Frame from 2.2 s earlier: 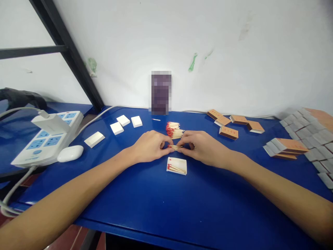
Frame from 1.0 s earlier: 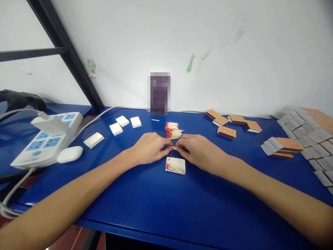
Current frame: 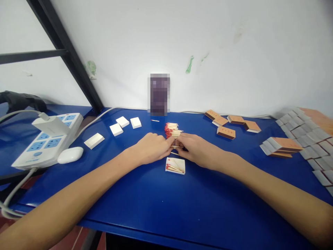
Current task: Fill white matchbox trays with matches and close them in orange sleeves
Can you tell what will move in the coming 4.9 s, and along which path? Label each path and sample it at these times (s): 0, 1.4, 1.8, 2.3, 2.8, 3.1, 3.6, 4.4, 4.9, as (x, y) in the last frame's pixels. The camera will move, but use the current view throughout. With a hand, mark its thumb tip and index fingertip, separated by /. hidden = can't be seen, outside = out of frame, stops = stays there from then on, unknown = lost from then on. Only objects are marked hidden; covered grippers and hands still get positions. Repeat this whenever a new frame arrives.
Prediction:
white matchbox tray: (175, 166) (175, 166) (175, 166) (175, 166) (174, 168) (174, 169) (182, 170) (187, 177) (181, 168)
small bunch of matches: (175, 147) (175, 163) (176, 164) (176, 160) (170, 151) (170, 151) (175, 156) (186, 176) hidden
left hand: (172, 148)/(167, 144) (172, 164)/(165, 163) (172, 165)/(165, 164) (171, 161)/(165, 161) (165, 152)/(161, 151) (165, 152)/(161, 151) (170, 156)/(166, 156) (182, 174)/(183, 163) (179, 180)/(172, 163)
right hand: (178, 148)/(182, 151) (181, 164)/(191, 172) (180, 158)/(199, 169) (181, 156)/(183, 160) (182, 163)/(184, 169) (182, 165)/(185, 174) (187, 161)/(193, 170) (199, 177)/(214, 180) (183, 176)/(182, 172)

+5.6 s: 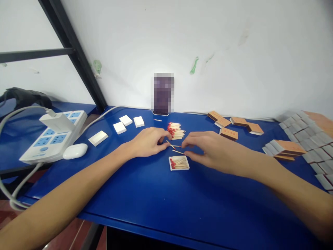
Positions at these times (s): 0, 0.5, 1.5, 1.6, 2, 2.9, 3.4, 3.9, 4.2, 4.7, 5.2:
red-tipped match: (178, 152) (178, 151) (186, 152) (179, 159) hidden hidden hidden hidden hidden hidden hidden
pair of red-tipped matches: (172, 145) (174, 145) (170, 137) (170, 138) (179, 130) (177, 159) hidden hidden hidden hidden hidden
left hand: (170, 144)/(170, 143) (170, 144)/(168, 145) (168, 135)/(174, 137) (170, 134)/(175, 136) (178, 133)/(172, 131) (166, 129)/(162, 137) (169, 137)/(176, 134) (169, 141)/(173, 140) (169, 141)/(173, 140) stops
right hand: (185, 156)/(184, 157) (183, 150)/(182, 153) (190, 153)/(194, 157) (185, 160)/(191, 164) (181, 131)/(177, 138) (178, 162)/(179, 167) (181, 164)/(177, 155) (182, 140)/(180, 142) (182, 140)/(180, 142) (182, 141)/(182, 143) (184, 138)/(183, 140)

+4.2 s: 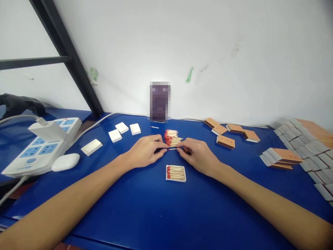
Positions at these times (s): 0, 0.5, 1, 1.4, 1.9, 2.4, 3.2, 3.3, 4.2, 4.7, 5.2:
small bunch of matches: (172, 149) (173, 149) (175, 150) (174, 151) (175, 151) (174, 151) (174, 153) stops
left hand: (166, 150)/(170, 149) (166, 150)/(170, 150) (168, 152)/(172, 151) (168, 152)/(172, 152) (168, 152)/(173, 149) (168, 152)/(172, 150) (172, 153)/(172, 152) (171, 153)/(172, 153) (172, 157)/(172, 155) (167, 148)/(169, 149) (169, 150)/(170, 151)

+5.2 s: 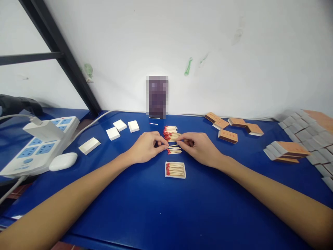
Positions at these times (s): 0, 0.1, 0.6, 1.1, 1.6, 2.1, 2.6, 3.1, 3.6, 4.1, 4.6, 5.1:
small bunch of matches: (175, 151) (175, 151) (175, 151) (175, 151) (174, 150) (173, 151) (173, 149) (172, 150) (172, 151) (172, 151) (173, 150) (174, 170)
left hand: (168, 146)/(169, 147) (168, 145)/(169, 146) (165, 143)/(168, 143) (165, 144)/(169, 145) (165, 146)/(170, 148) (172, 152)/(170, 150) (174, 154)/(171, 149) (173, 152)/(170, 150) (173, 152)/(171, 152) (171, 152)/(168, 152) (171, 151)/(166, 152) (171, 174)/(167, 173)
right hand: (179, 142)/(177, 145) (179, 142)/(177, 147) (178, 143)/(175, 147) (179, 143)/(176, 147) (179, 144)/(176, 149) (177, 150)/(175, 154) (176, 152)/(173, 155) (175, 150)/(174, 153) (176, 151)/(176, 154) (177, 151)/(177, 155) (178, 151)/(178, 156) (182, 171)/(190, 182)

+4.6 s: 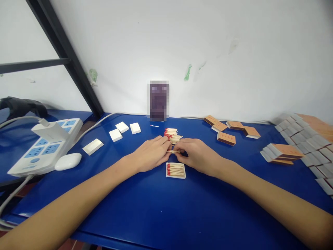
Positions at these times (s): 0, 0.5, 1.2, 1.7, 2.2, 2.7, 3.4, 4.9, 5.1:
small bunch of matches: (174, 151) (175, 171) hidden hidden hidden hidden hidden hidden hidden
red-tipped match: hidden (175, 153) (175, 153) (175, 153) (173, 153) (177, 162) hidden hidden hidden
left hand: (172, 153)/(167, 153) (171, 174)/(168, 173) (170, 172)/(171, 162) (173, 169)/(172, 163) (170, 153)/(167, 155) (172, 163)/(170, 165) (168, 150)/(167, 152) (161, 147)/(167, 147) (164, 148)/(167, 148)
right hand: (179, 153)/(178, 157) (182, 171)/(189, 182) (183, 164)/(181, 164) (178, 164)/(184, 169) (179, 152)/(181, 156) (183, 162)/(189, 170) (181, 145)/(181, 146) (182, 149)/(179, 150) (183, 150)/(180, 150)

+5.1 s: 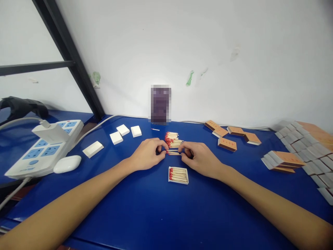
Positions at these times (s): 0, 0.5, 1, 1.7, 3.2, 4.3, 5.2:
left hand: (164, 152)/(168, 152) (171, 154)/(169, 153) (171, 157)/(170, 155) (172, 157)/(172, 152) (173, 157)/(168, 159) (174, 165)/(175, 167) (174, 180)/(180, 166)
right hand: (184, 155)/(181, 155) (182, 151)/(177, 149) (183, 151)/(177, 151) (181, 153)/(177, 156) (180, 157)/(184, 161) (182, 167)/(181, 169) (222, 158)/(222, 155)

